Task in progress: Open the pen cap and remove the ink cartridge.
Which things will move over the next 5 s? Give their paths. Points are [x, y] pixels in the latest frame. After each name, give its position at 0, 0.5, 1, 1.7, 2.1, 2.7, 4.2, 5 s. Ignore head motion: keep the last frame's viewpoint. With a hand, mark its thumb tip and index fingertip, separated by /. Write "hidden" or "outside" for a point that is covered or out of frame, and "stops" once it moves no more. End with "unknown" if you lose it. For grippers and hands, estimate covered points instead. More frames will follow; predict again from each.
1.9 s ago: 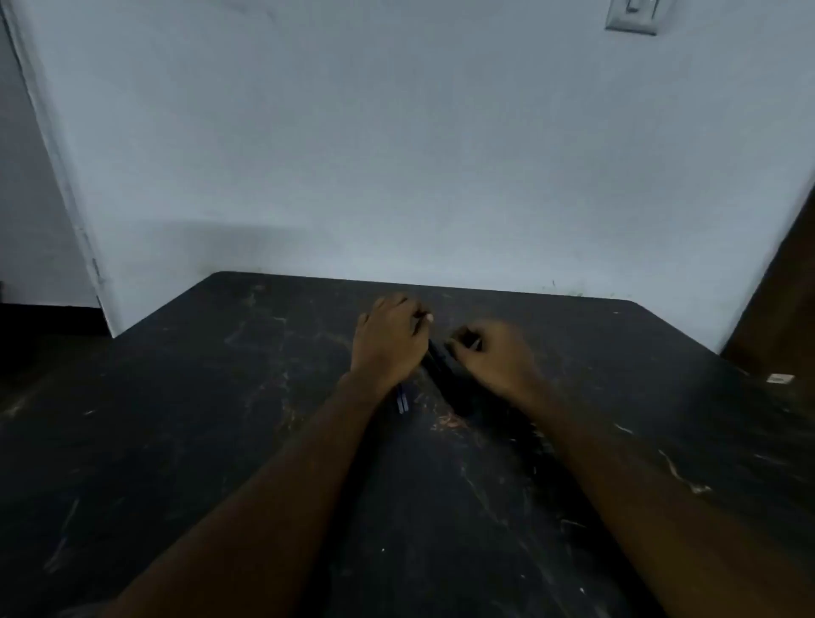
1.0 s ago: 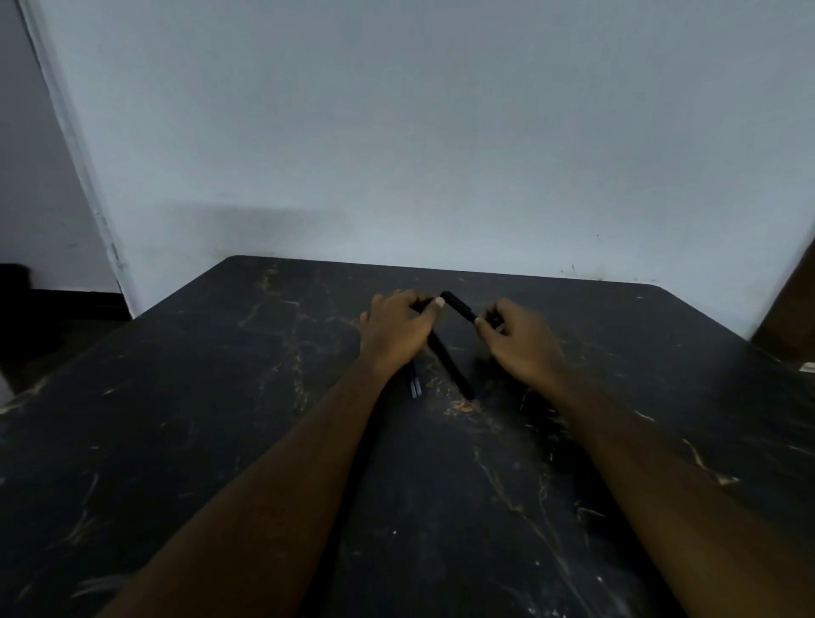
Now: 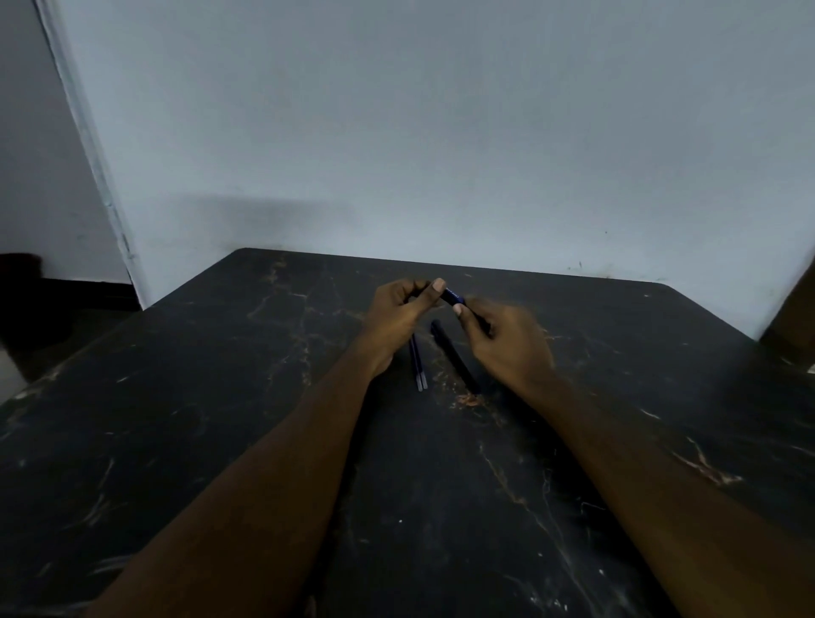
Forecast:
black pen barrel: [479, 319] [484, 317] [492, 314] [491, 304] [485, 312] stops
black pen cap: [446, 293] [407, 274] [374, 339] hidden hidden [370, 335] stops
black pen grip section with blue tip: hidden [462, 299] [472, 296] [462, 285] [457, 286] [457, 281] [450, 281] [449, 280]
left hand: [440, 281]/[445, 295] [394, 258]/[401, 279] [383, 310]/[365, 327] [450, 280]/[451, 279] [447, 273]/[454, 267] [449, 260]/[451, 270] [441, 271]/[421, 252] [442, 269]/[436, 257]
right hand: [461, 307]/[454, 301] [466, 309]/[472, 320] [476, 305]/[490, 328] [480, 297]/[470, 293] [475, 300]/[463, 310] [470, 296]/[470, 317] stops

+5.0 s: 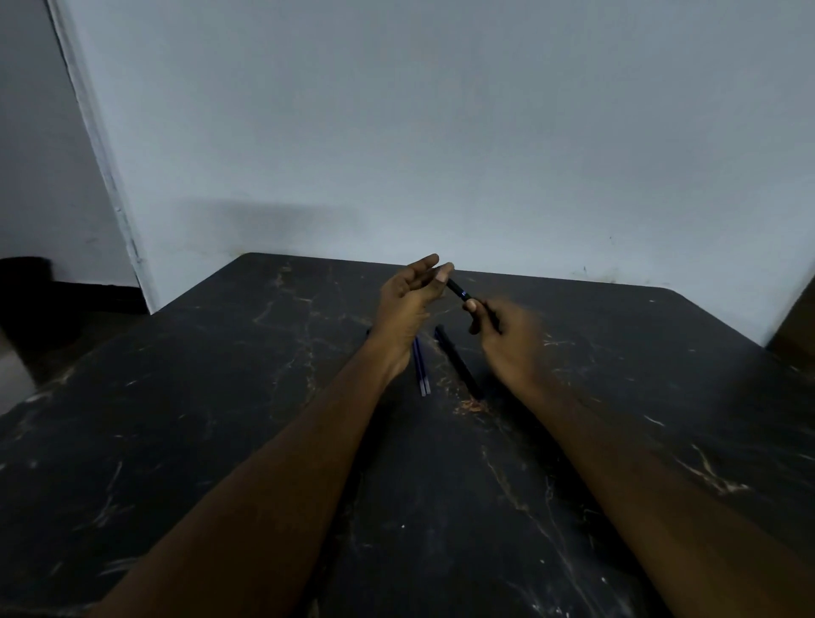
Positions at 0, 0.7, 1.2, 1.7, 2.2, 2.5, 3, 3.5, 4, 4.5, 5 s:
black pen grip section with blue tip: [453, 285] [451, 292] [431, 281] [374, 322] [366, 334] stops
blue ink cartridge: hidden hidden [451, 296] [455, 293] [455, 293] [454, 293] [453, 295] [450, 297] [445, 295] [400, 290] [374, 327]
left hand: [446, 274]/[440, 262] [449, 277]/[446, 286] [427, 257]/[429, 280] [391, 297]/[376, 318] [382, 317]/[369, 325] [381, 304]/[356, 336] [380, 303]/[362, 331] [434, 293]/[431, 291] [422, 273]/[422, 289] [361, 257]/[366, 267] [375, 280]/[377, 296]
right hand: [471, 301]/[472, 326] [468, 305]/[468, 304] [469, 310]/[458, 293] [473, 309]/[466, 296] [473, 308]/[466, 297] [472, 308]/[466, 298] [471, 309]/[463, 298] [469, 311]/[460, 300] [466, 311]/[459, 299] [471, 312]/[466, 305] [465, 308]/[475, 332]

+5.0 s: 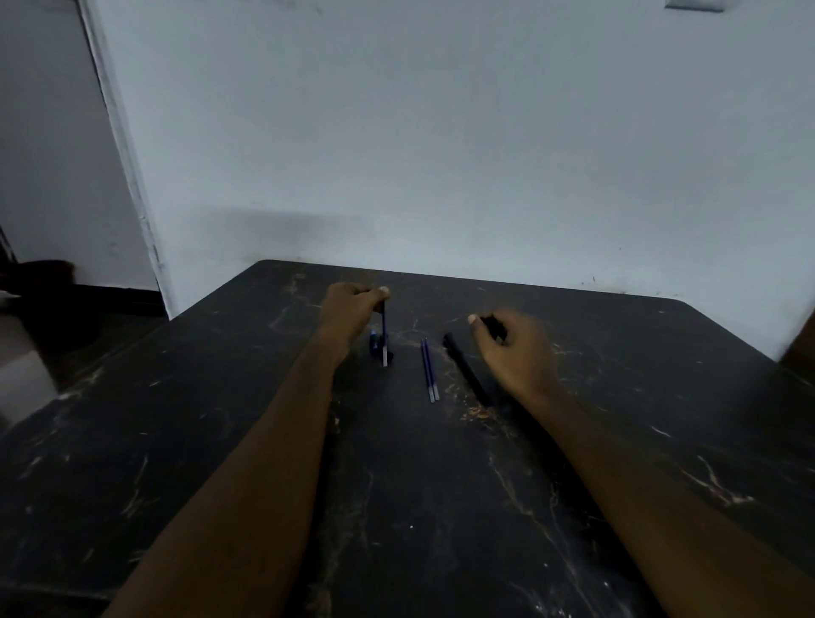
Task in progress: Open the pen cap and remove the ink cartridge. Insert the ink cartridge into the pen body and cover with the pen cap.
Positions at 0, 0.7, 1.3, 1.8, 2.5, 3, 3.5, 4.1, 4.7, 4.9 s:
blue ink cartridge: [385, 334] [361, 360] hidden hidden hidden hidden hidden hidden hidden hidden
blue ink cartridge: [427, 371] [427, 371] [427, 371] [423, 370] [405, 379] [402, 381] [424, 329] [431, 306] [433, 296] [434, 296]
left hand: [387, 288]/[388, 304] [366, 322]/[358, 326] [434, 337]/[423, 331] [422, 335]/[408, 335] [428, 331]/[400, 337] [422, 338]/[404, 334] [424, 282]/[422, 298] [412, 276]/[414, 276] [406, 267]/[407, 273] [414, 270]/[415, 275]
right hand: [474, 317]/[483, 340] [475, 322]/[491, 347] [479, 321]/[489, 342] [479, 320]/[491, 343] [479, 321]/[489, 343] [479, 322]/[495, 345] [478, 322]/[482, 333] [470, 319]/[476, 333] [477, 326]/[468, 322] [472, 324]/[467, 320]

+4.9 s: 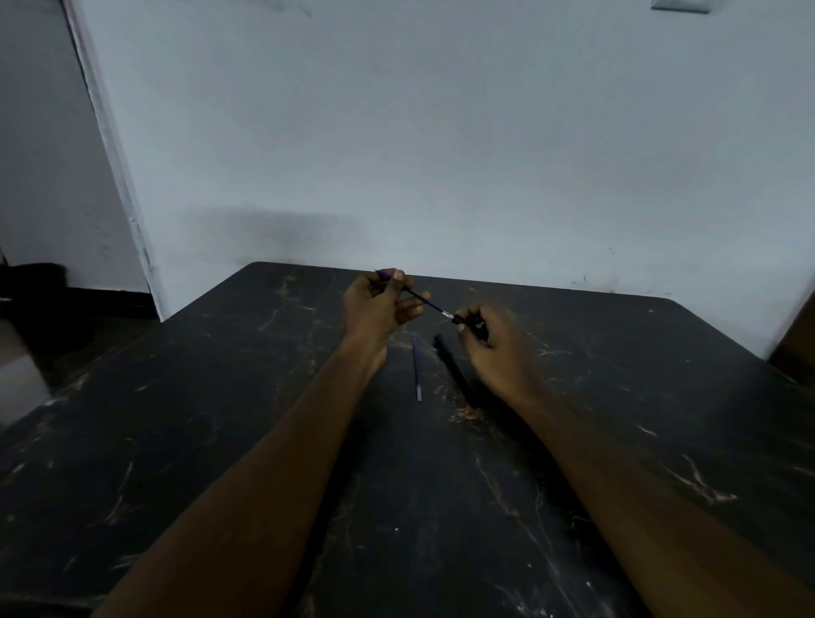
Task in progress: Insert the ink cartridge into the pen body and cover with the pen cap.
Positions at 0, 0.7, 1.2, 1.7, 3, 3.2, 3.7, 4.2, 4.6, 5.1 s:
black pen barrel: [475, 326] [480, 325] [485, 321] [489, 317] [489, 319] [489, 318] [487, 318] [484, 322] stops
black pen grip section with blue tip: hidden hidden hidden [365, 347] [368, 349] [369, 349] [369, 314] [393, 295] [408, 286] [414, 288]
blue ink cartridge: [422, 298] [449, 308] [452, 302] [460, 289] [457, 289] [458, 288] [456, 289] [450, 297] [441, 305] [443, 306]
left hand: [402, 272]/[404, 277] [440, 286]/[452, 296] [444, 280]/[438, 307] [394, 316]/[379, 320] [376, 326]/[355, 331] [382, 329]/[354, 332] [373, 302]/[362, 320] [390, 284]/[388, 275] [398, 276]/[405, 283] [405, 278]/[409, 283]
right hand: [461, 326]/[456, 321] [463, 324]/[464, 318] [471, 315]/[466, 320] [481, 307]/[471, 316] [477, 307]/[468, 319] [478, 307]/[470, 321] [476, 307]/[469, 318] [469, 315]/[466, 321] [463, 321]/[461, 315] [463, 321]/[462, 315]

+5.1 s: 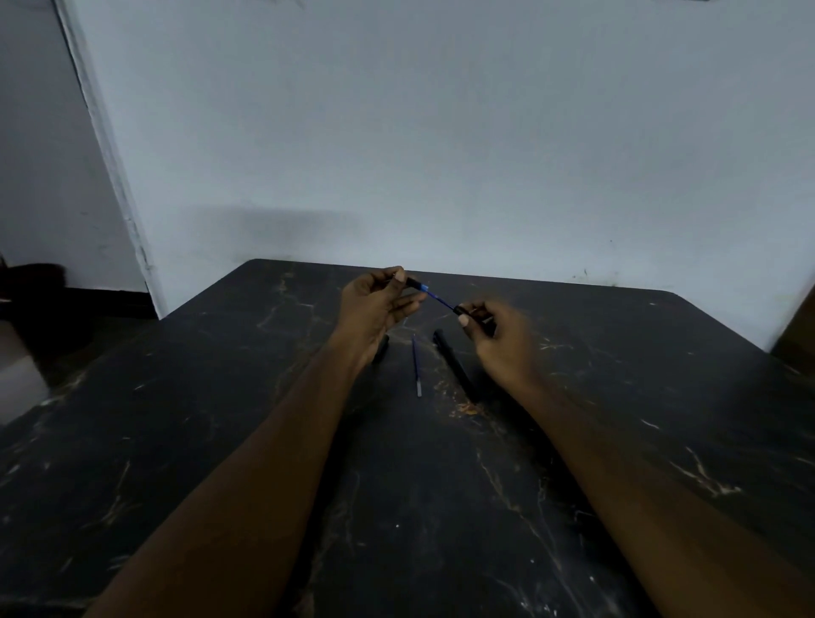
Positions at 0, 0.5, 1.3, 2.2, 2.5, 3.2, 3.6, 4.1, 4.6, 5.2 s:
black pen grip section with blue tip: [413, 283] [421, 290] [441, 303] [444, 300] [444, 298] [447, 300] stops
left hand: [404, 273]/[408, 277] [412, 279]/[414, 282] [433, 297]/[433, 296] [434, 291]/[436, 295] [437, 284]/[434, 291] [440, 285]/[437, 297] [441, 290]/[442, 289] [436, 292]/[440, 292] [438, 291]/[434, 304] [441, 288]/[438, 301]

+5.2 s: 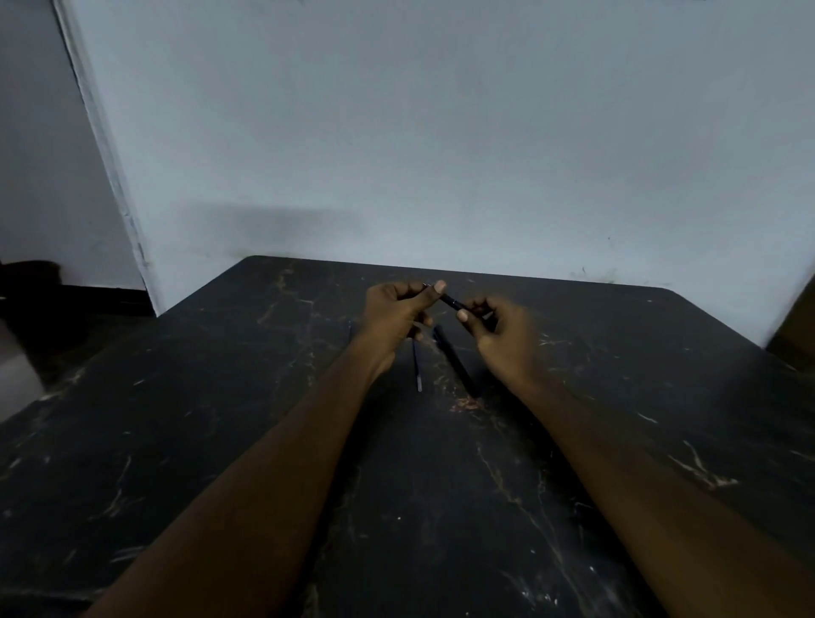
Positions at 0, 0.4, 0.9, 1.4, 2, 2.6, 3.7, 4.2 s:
black pen barrel: [481, 317] [481, 319] [486, 313] [485, 313] [479, 317] [476, 320] [482, 321] [465, 312]
black pen cap: hidden hidden [378, 347] [384, 335] [398, 282] [420, 292] [435, 302] [416, 285]
left hand: [441, 284]/[438, 297] [436, 285]/[434, 304] [402, 299]/[385, 308] [402, 324]/[391, 316] [384, 264]/[394, 280] [413, 271]/[409, 286] [431, 289]/[430, 304] [406, 267]/[406, 283]
right hand: [462, 312]/[463, 311] [464, 314]/[463, 332] [471, 304]/[467, 312] [471, 304]/[469, 315] [461, 311]/[462, 309] [456, 317]/[457, 311] [462, 317]/[465, 314] [457, 313]/[454, 315]

